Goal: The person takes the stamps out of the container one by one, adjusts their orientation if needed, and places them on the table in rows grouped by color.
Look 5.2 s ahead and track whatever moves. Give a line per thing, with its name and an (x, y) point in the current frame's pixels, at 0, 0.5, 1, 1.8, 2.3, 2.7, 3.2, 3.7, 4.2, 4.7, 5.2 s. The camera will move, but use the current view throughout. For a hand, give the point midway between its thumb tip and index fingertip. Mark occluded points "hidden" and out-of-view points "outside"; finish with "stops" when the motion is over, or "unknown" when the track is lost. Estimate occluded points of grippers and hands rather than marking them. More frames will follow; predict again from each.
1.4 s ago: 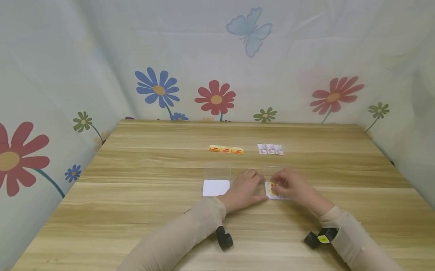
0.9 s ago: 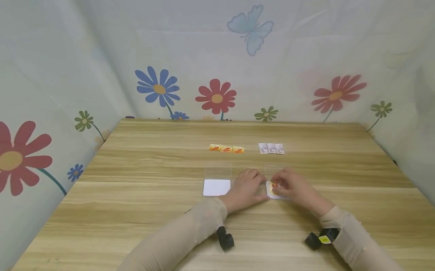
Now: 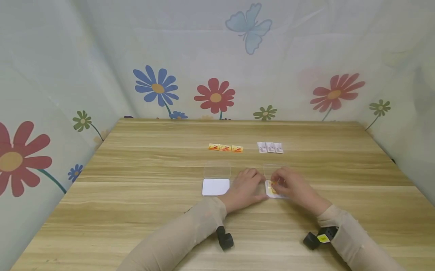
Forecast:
yellow and red stamp: (274, 187) (274, 188) (274, 189) (276, 183) (279, 176) (278, 168) (273, 160) (268, 152) (260, 145) (255, 145) (251, 148)
right hand: (267, 183) (268, 183) (269, 183) (271, 180) (274, 174) (274, 167) (272, 156) (266, 148) (259, 142) (254, 142) (250, 145)

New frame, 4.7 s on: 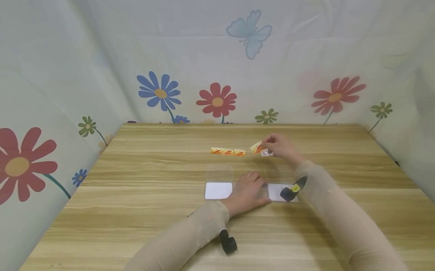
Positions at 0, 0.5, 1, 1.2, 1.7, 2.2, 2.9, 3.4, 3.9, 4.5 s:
yellow and red stamp: (257, 148) (253, 151) (253, 154) stops
right hand: (256, 145) (252, 148) (253, 151) (253, 151) (253, 150) (251, 152) (254, 152) (254, 149) (255, 148) (257, 147)

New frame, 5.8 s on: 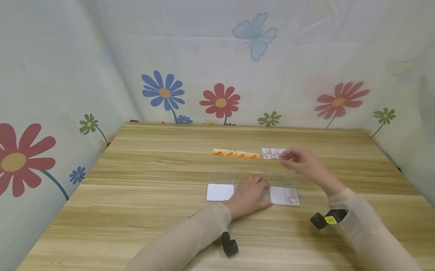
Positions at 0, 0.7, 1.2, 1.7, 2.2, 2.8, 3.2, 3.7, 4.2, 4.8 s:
right hand: (275, 160) (280, 168) (283, 176) (286, 183) (287, 188) (287, 189) (288, 190) (289, 189) (290, 186) (292, 181)

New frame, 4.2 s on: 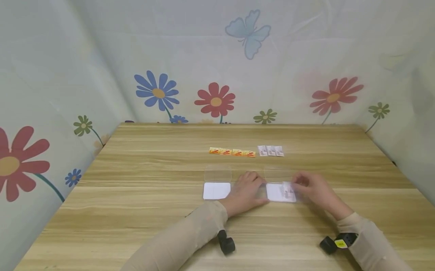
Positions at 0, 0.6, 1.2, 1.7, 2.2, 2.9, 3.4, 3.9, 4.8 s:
white and pale purple stamp: (289, 191) (292, 188) (296, 177) (295, 167) (294, 160) (293, 153) (294, 151) (292, 151) (290, 152)
right hand: (285, 183) (288, 178) (292, 168) (290, 160) (289, 152) (287, 146) (287, 143) (288, 144) (285, 147)

